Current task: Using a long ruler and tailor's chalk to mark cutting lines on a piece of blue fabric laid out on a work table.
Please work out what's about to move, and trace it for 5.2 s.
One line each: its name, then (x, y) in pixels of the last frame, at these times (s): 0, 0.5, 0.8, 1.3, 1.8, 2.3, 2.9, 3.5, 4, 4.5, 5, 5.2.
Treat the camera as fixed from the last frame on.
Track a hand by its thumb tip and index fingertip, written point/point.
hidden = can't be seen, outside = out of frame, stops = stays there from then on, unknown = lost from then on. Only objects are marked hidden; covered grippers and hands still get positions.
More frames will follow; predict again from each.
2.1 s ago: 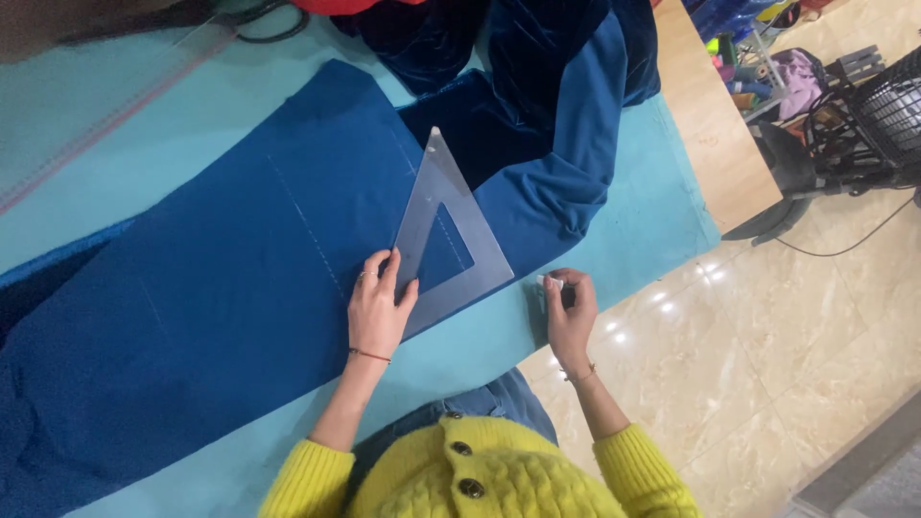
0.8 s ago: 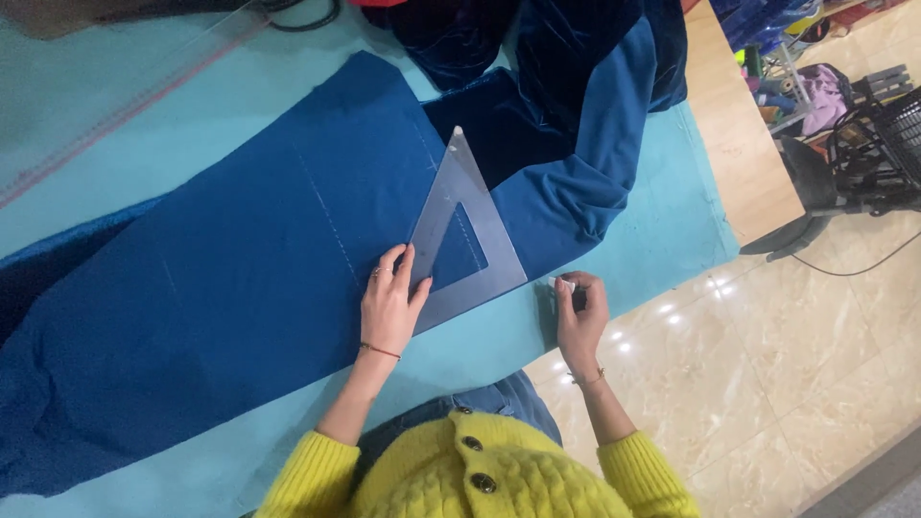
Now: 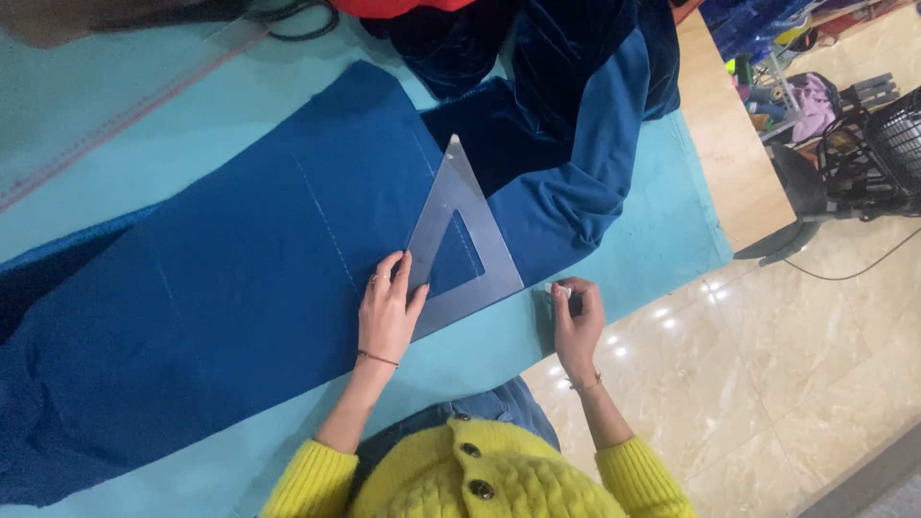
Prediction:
white tailor's chalk: (561, 291) (558, 292) (558, 291) (557, 289) (506, 185) (466, 134) (518, 225) (509, 228) (525, 258) (478, 153) (516, 164) (600, 199)
left hand: (427, 288)/(410, 258) (418, 289)/(401, 259) (423, 292)/(404, 258) (424, 291)/(404, 258) (482, 227)/(467, 176) (486, 229)/(463, 182) (482, 230)/(466, 180) (497, 268)/(476, 204) (501, 270)/(477, 194) (501, 269)/(478, 194) (499, 264)/(474, 191) (476, 253)/(452, 205)
right hand: (555, 285)/(560, 289) (556, 285)/(560, 289) (556, 286)/(561, 289) (559, 284)/(561, 287) (501, 185)/(503, 183) (465, 131)/(467, 126) (518, 222)/(521, 225) (503, 235)/(509, 237) (527, 255)/(531, 259) (471, 158)/(479, 156) (522, 158)/(523, 161) (602, 191)/(600, 198)

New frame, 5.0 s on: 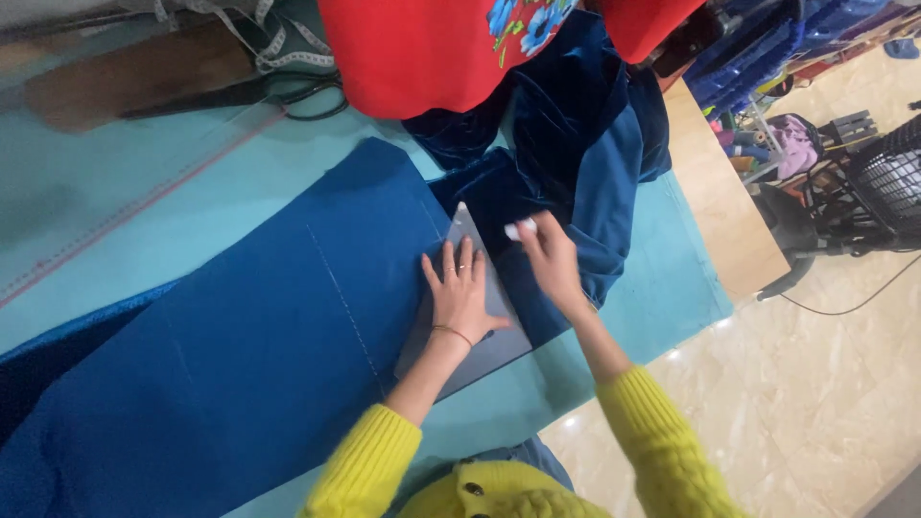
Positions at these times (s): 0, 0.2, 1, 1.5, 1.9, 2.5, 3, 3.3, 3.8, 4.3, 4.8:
clear triangular set square: (463, 314) (465, 311) (523, 303) (646, 295) (681, 252) (676, 262) stops
white tailor's chalk: (520, 229) (601, 260) (563, 344) (712, 282) (726, 275) (539, 376) (460, 437) (450, 457) (440, 439) (501, 401) (525, 380)
long clear ruler with red edge: (132, 197) (132, 197) (132, 197) (132, 197) (132, 197) (132, 197) (122, 209) (126, 227) (161, 318) (301, 397) (298, 403)
left hand: (506, 324)/(480, 254) (483, 312)/(459, 268) (500, 375)/(482, 365) (489, 390)/(469, 340) (465, 414)/(433, 363) (259, 392)/(199, 373) (81, 289)/(45, 262) (96, 260)/(46, 258) (93, 375)/(75, 387) (305, 419)/(280, 422) (301, 417)/(280, 414)
right hand: (525, 223)/(525, 226) (603, 254)/(601, 259) (563, 338)/(564, 347) (712, 283)/(692, 283) (734, 272)/(716, 275) (533, 368)/(532, 376) (456, 436)/(457, 437) (447, 456)/(446, 458) (442, 440)/(440, 442) (496, 406)/(491, 412) (523, 381)/(516, 378)

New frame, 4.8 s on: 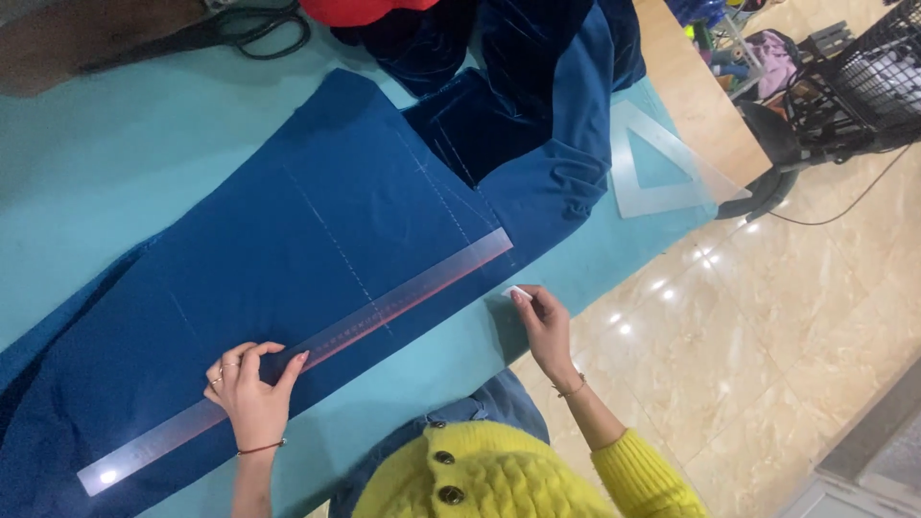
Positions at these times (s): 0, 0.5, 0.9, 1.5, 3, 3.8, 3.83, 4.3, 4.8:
white tailor's chalk: (517, 294) (511, 269) (500, 258) (495, 260) (488, 284) (491, 280) (491, 281) (408, 328) (402, 323)
long clear ruler with red edge: (302, 357) (305, 363) (307, 362) (308, 366) (332, 365) (302, 362) (302, 363) (324, 352) (344, 342)
left hand: (303, 357)/(282, 355) (444, 315)/(444, 286) (477, 300)/(477, 265) (477, 301)/(476, 264) (338, 346)/(321, 342) (339, 343)/(321, 341) (340, 343)/(323, 340) (378, 355)/(381, 331) (383, 359)/(381, 330)
right hand: (515, 294)/(509, 294) (506, 265)/(506, 270) (496, 259)/(502, 264) (492, 262)/(500, 270) (481, 281)/(484, 281) (483, 278)/(490, 281) (483, 278)/(491, 281) (408, 322)/(407, 328) (398, 326)/(404, 327)

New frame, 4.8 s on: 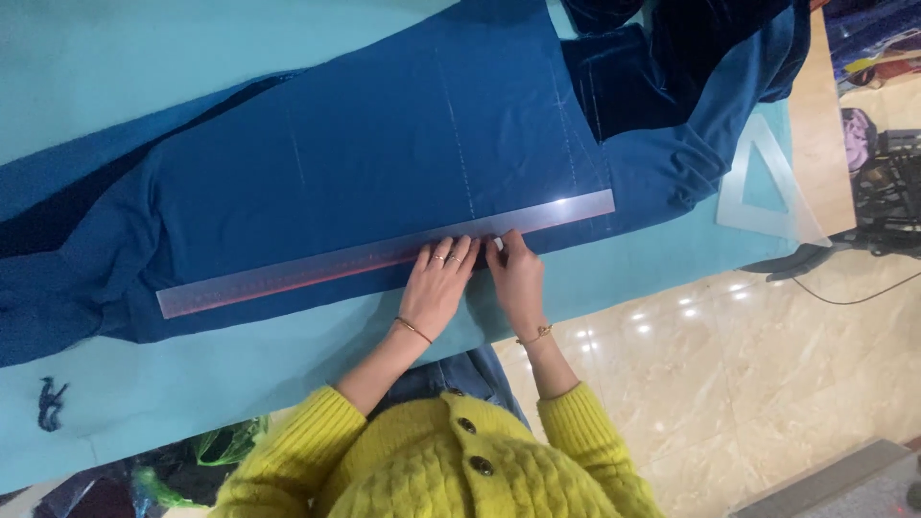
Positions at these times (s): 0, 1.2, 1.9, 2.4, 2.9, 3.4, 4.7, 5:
white tailor's chalk: (498, 245) (350, 298) (345, 281) (365, 329) (407, 356) (509, 306) (648, 97) (614, 136)
long clear ruler with red edge: (389, 253) (378, 258) (384, 255) (387, 255) (388, 255) (390, 249) (369, 88) (373, 87)
left hand: (467, 271)/(478, 244) (321, 318)/(303, 288) (331, 318)/(325, 281) (327, 312)/(325, 280) (388, 273)/(369, 253) (437, 242)/(416, 234) (403, 76)/(385, 71) (404, 76)/(385, 72)
right hand: (494, 245)/(498, 249) (349, 299)/(352, 305) (344, 282)/(345, 279) (357, 331)/(360, 329) (402, 359)/(401, 350) (503, 309)/(501, 300) (651, 89)/(643, 95) (612, 127)/(611, 131)

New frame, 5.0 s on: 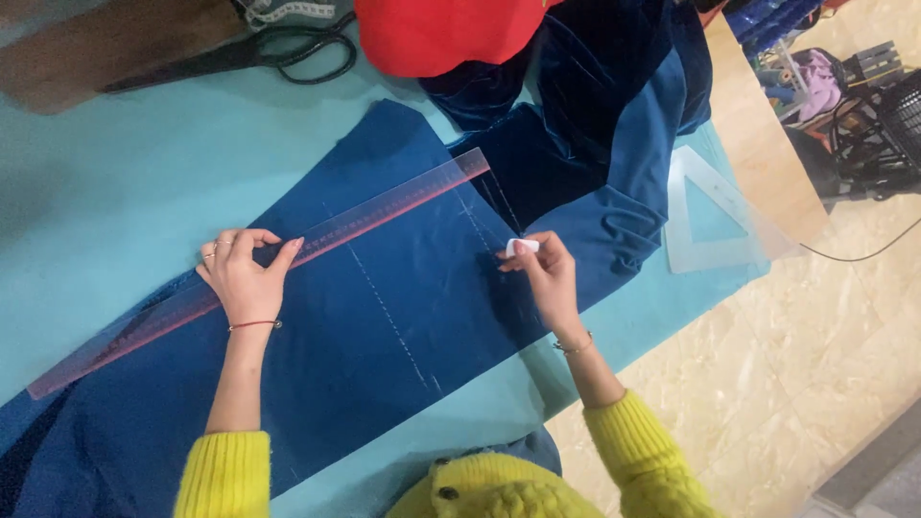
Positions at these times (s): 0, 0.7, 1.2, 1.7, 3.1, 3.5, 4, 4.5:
white tailor's chalk: (521, 248) (475, 183) (471, 177) (490, 204) (361, 230) (401, 298) (408, 416) (234, 363)
long clear ruler with red edge: (265, 266) (260, 269) (258, 271) (250, 274) (249, 276) (250, 275) (234, 287) (238, 294)
left hand: (296, 241)/(273, 246) (444, 216)/(448, 189) (446, 216)/(447, 190) (444, 215)/(446, 189) (359, 269)/(340, 243) (358, 269)/(343, 244) (333, 312)/(308, 288) (210, 363)/(180, 341)
right hand: (515, 240)/(517, 241) (474, 178)/(476, 182) (470, 179)/(471, 181) (487, 206)/(492, 215) (360, 232)/(364, 231) (393, 299)/(405, 297) (407, 413)/(405, 412) (228, 361)/(237, 358)

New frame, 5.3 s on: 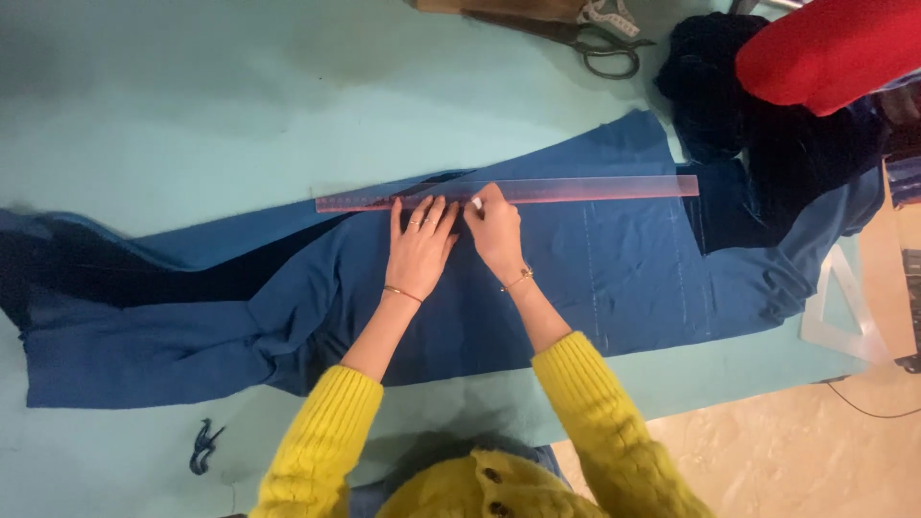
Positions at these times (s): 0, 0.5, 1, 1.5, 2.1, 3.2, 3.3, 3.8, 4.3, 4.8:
white tailor's chalk: (476, 204) (547, 251) (634, 205) (637, 205) (632, 206) (642, 282) (627, 323) (606, 383) (611, 384) (730, 390)
long clear ruler with red edge: (507, 193) (514, 190) (529, 190) (535, 189) (531, 190) (516, 192) (517, 193) (518, 194) (517, 204) (708, 352)
left hand: (455, 233)/(456, 205) (463, 234)/(460, 204) (469, 236)/(466, 203) (465, 236)/(463, 204) (470, 237)/(465, 204) (454, 208)/(447, 201) (454, 206)/(444, 195) (455, 203)/(439, 184) (470, 210)/(457, 205) (653, 363)/(642, 359)
right hand: (476, 205)/(477, 207) (549, 250)/(554, 252) (638, 200)/(638, 205) (644, 202)/(634, 209) (631, 201)/(631, 208) (656, 282)/(645, 285) (636, 320)/(627, 323) (612, 384)/(608, 384) (616, 385)/(612, 385) (748, 391)/(724, 384)

